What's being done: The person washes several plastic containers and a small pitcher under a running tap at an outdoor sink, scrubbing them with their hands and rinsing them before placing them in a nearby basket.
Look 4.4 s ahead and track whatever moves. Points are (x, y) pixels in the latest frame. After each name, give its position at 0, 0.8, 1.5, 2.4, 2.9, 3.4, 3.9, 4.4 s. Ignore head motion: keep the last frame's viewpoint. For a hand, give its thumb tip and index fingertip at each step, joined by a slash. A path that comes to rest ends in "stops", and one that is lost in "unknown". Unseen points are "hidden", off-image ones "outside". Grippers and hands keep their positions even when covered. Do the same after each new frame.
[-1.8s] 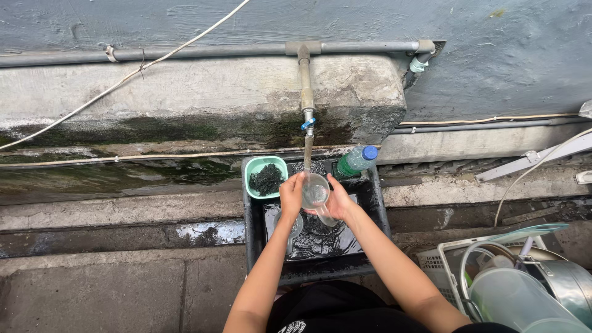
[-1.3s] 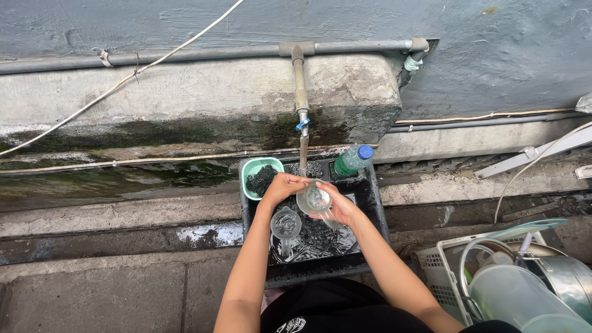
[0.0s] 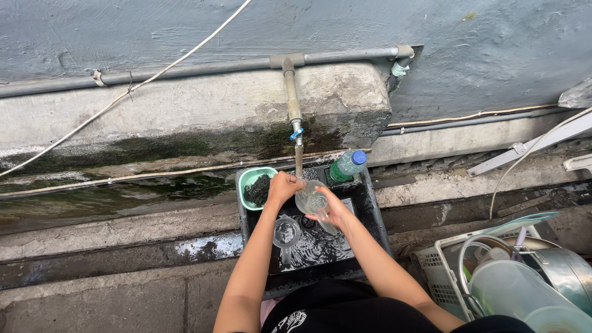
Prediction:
yellowish translucent measuring jug: (313, 199) (310, 198) (309, 201) (309, 202) (309, 201) (304, 203) (287, 205) (286, 205)
left hand: (304, 184)/(302, 183) (306, 178)/(300, 182) (305, 182)/(301, 186) (304, 179)/(304, 183) (295, 184)/(309, 187) (287, 195)/(297, 193) (264, 202)/(285, 198) (265, 206)/(276, 200)
right hand: (317, 186)/(311, 193) (317, 188)/(303, 195) (315, 195)/(301, 198) (317, 193)/(304, 206) (315, 189)/(301, 202) (317, 194)/(311, 194) (293, 197)/(290, 195) (287, 197)/(292, 203)

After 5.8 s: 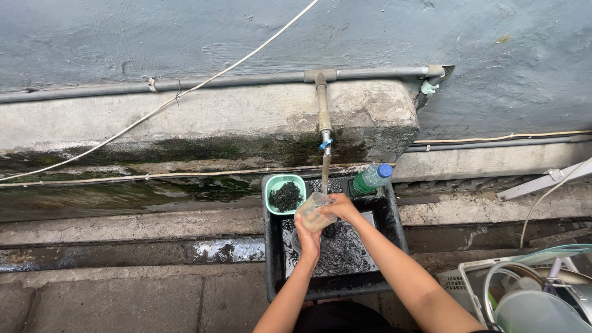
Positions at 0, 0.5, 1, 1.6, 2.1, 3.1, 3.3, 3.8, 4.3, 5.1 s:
yellowish translucent measuring jug: (315, 213) (319, 216) (320, 215) (323, 221) (321, 220) (325, 223) (322, 221) (324, 219) (321, 219) (332, 216)
left hand: (296, 216)/(307, 208) (304, 217)/(303, 211) (301, 212)/(311, 210) (304, 211)/(323, 216) (307, 209)/(327, 216) (312, 211)/(324, 224) (307, 210)/(324, 222) (312, 207)/(326, 222) (306, 207)/(326, 224) (324, 195)/(329, 194)
right hand: (317, 208)/(323, 197) (326, 208)/(325, 203) (314, 208)/(312, 213) (318, 205)/(315, 209) (315, 202)/(319, 206) (315, 196)/(321, 199) (315, 192)/(321, 207) (326, 187)/(326, 197) (324, 192)/(326, 200) (338, 203)/(340, 209)

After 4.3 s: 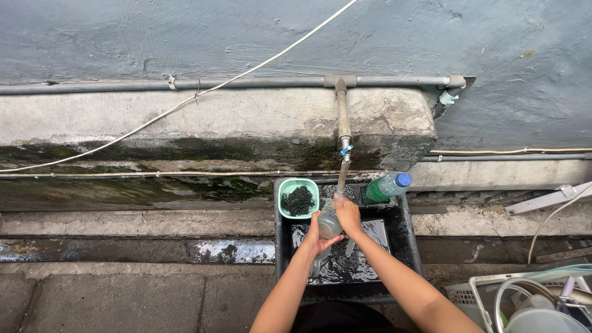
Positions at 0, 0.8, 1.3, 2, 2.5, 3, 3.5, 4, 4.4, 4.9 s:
yellowish translucent measuring jug: (330, 221) (341, 219) (341, 217) (342, 222) (336, 221) (333, 221) (337, 224) (334, 225) stops
left hand: (316, 209)/(334, 227) (335, 198)/(339, 197) (333, 194)/(346, 200) (335, 198)/(342, 201) (323, 211)/(337, 226) (317, 214)/(331, 218) (318, 212)/(331, 220) (316, 211)/(327, 211) stops
right hand: (336, 194)/(336, 203) (348, 206)/(350, 213) (345, 203)/(336, 209) (349, 198)/(343, 203) (335, 199)/(339, 211) (321, 198)/(332, 216) (321, 215)/(332, 228) (323, 207)/(324, 224) (322, 218)/(332, 230) (331, 210)/(325, 223)

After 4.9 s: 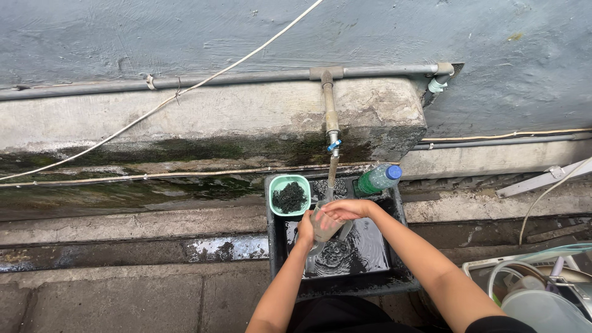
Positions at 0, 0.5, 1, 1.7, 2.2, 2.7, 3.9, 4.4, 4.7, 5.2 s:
yellowish translucent measuring jug: (325, 222) (320, 222) (311, 225) (333, 208) (345, 207) (347, 220) (376, 228) (395, 232) (365, 207) (338, 229)
clear plastic measuring cup: (314, 247) (314, 247) (314, 247) (314, 247) (314, 247) (308, 229) (330, 226) (326, 232) (331, 234) (337, 240)
left hand: (309, 209)/(319, 212) (300, 214)/(308, 214) (295, 221)/(308, 211) (326, 204)/(335, 207) (331, 209)/(329, 208) (300, 228)/(303, 224) (327, 239)/(330, 229) (327, 245)/(336, 251) (321, 246)/(325, 233) (328, 236)/(327, 232)
right hand: (323, 208)/(317, 220) (325, 198)/(322, 208) (320, 206)/(325, 214) (339, 209)/(351, 205) (340, 225)/(344, 208) (333, 240)/(335, 225) (372, 231)/(385, 222) (386, 237)/(390, 226) (375, 210)/(384, 213) (357, 233)/(359, 233)

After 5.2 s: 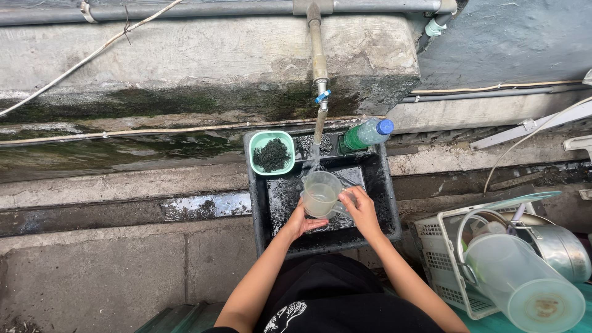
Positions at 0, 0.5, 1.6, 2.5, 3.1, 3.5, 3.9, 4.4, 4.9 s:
yellowish translucent measuring jug: (321, 193) (345, 200) (413, 200) stops
clear plastic measuring cup: (320, 204) (342, 204) (407, 203) stops
small measuring cup with pink markings: hidden hidden hidden hidden (354, 171) (363, 195) (305, 186) (326, 165) (327, 168)
left hand: (309, 199)/(308, 194) (315, 188)/(317, 190) (301, 174)/(303, 164) (319, 189)/(319, 183) (327, 179)/(334, 178) (322, 188)/(329, 174) (288, 173)/(300, 165) (308, 166)/(309, 161) (301, 161)/(307, 161)
right hand: (340, 196)/(342, 196) (348, 210)/(353, 204) (308, 175)/(300, 166) (335, 183)/(335, 173) (357, 183)/(357, 162) (392, 189)/(370, 176) (322, 176)/(304, 185) (339, 167)/(329, 169) (332, 166)/(333, 163)

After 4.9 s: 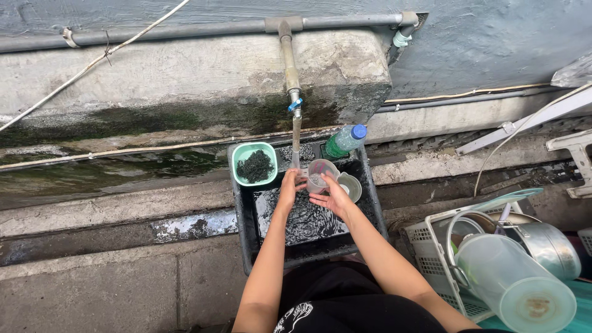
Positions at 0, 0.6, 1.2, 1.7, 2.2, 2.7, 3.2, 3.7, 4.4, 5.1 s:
small measuring cup with pink markings: (320, 176) (320, 172) (320, 168) (320, 171) (312, 168) (306, 166) (304, 165) (314, 163) (299, 177) (298, 190)
left hand: (294, 171)/(300, 171) (295, 168)/(294, 165) (300, 170)/(303, 174) (303, 175)/(305, 174) (297, 183)/(297, 180) (300, 182)/(305, 188) (313, 187)/(312, 187) (310, 185)/(312, 187) (310, 193)/(308, 187) (310, 207)/(307, 204)
right hand: (323, 173)/(326, 171) (324, 166)/(321, 171) (323, 167)/(328, 164) (325, 171)/(330, 164) (321, 157)/(318, 164) (307, 165)/(313, 159) (293, 172)/(303, 170) (295, 168)/(299, 172) (301, 164)/(296, 171) (310, 175)/(296, 178)

